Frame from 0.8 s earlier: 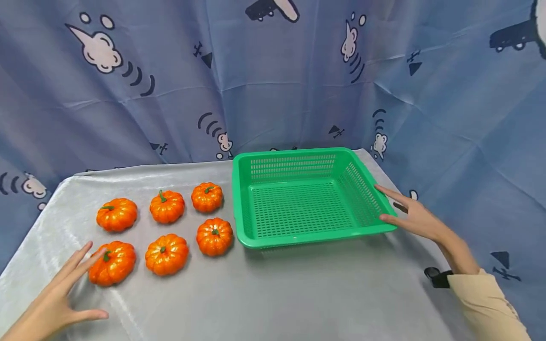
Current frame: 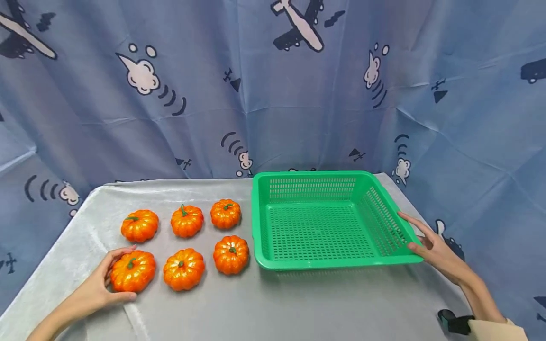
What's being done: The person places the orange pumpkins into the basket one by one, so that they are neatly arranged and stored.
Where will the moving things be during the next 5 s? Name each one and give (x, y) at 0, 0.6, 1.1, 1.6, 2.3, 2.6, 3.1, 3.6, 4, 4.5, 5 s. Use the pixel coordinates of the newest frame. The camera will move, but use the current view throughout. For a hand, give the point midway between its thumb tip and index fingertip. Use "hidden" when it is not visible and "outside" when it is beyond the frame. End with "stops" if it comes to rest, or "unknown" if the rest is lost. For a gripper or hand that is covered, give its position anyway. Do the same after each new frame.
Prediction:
small orange pumpkin: (133, 271) (115, 264) (105, 256) (147, 228) (215, 182) (249, 166) (314, 146) (351, 152) (357, 176) (361, 190) (359, 196)
left hand: (146, 270) (134, 257) (128, 249) (171, 223) (235, 178) (266, 162) (328, 141) (363, 150) (369, 174) (372, 189) (368, 193)

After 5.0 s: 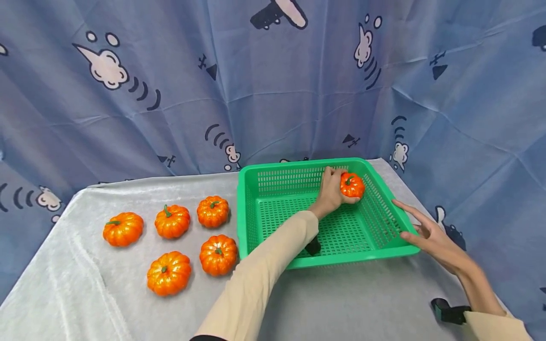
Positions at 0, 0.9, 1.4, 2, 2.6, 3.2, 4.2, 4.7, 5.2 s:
small orange pumpkin: (352, 187) (348, 196) (341, 196) stops
left hand: (362, 183) (359, 190) (379, 144) (312, 154) (258, 213) (190, 249) (148, 263) (173, 258) (197, 266)

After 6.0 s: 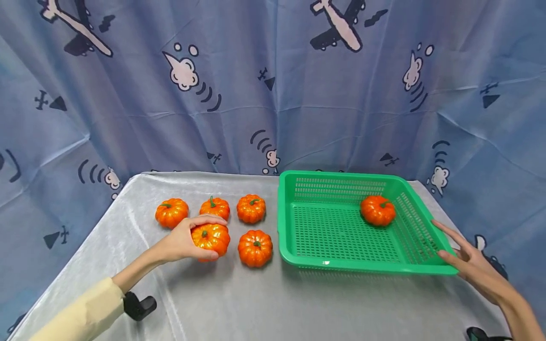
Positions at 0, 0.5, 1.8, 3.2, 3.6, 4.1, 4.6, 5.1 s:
small orange pumpkin: (211, 239) (204, 241) (253, 277) (333, 226) (349, 217) (376, 224) (381, 232) (384, 238)
left hand: (232, 239) (226, 241) (281, 276) (360, 226) (379, 221) (401, 225) (407, 237) (409, 243)

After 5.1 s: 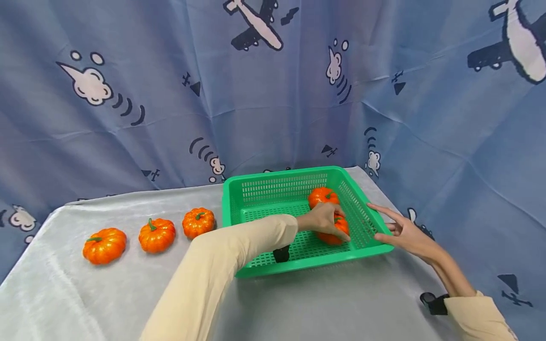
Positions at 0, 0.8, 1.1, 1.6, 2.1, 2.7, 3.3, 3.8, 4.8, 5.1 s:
small orange pumpkin: (104, 245) (104, 245) (104, 245) (104, 245) (104, 245) (103, 242) (105, 240) (78, 220) (90, 238) (97, 254)
left hand: (355, 228) (357, 226) (331, 199) (152, 219) (103, 249) (118, 230) (125, 235) (101, 215) (116, 232) (123, 249)

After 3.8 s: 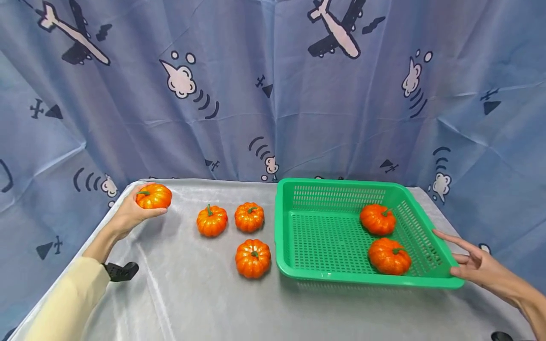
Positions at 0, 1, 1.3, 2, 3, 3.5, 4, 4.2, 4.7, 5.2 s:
small orange pumpkin: (154, 197) (168, 216) (174, 231) (199, 264) (266, 251) (293, 238) (314, 199) (323, 183) (352, 160) (358, 183)
left hand: (171, 196) (189, 214) (195, 230) (220, 264) (287, 254) (312, 239) (329, 198) (337, 181) (362, 154) (368, 177)

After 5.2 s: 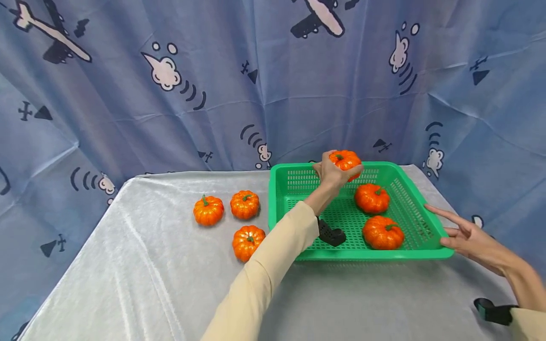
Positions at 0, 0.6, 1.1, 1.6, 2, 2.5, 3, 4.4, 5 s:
small orange pumpkin: (345, 165) (342, 184) (340, 198) (334, 199) stops
small orange pumpkin: (248, 243) (248, 243) (248, 243) (248, 243) (248, 243) (248, 243) (248, 243) (249, 242) (232, 216)
left hand: (358, 158) (351, 181) (345, 189) unknown

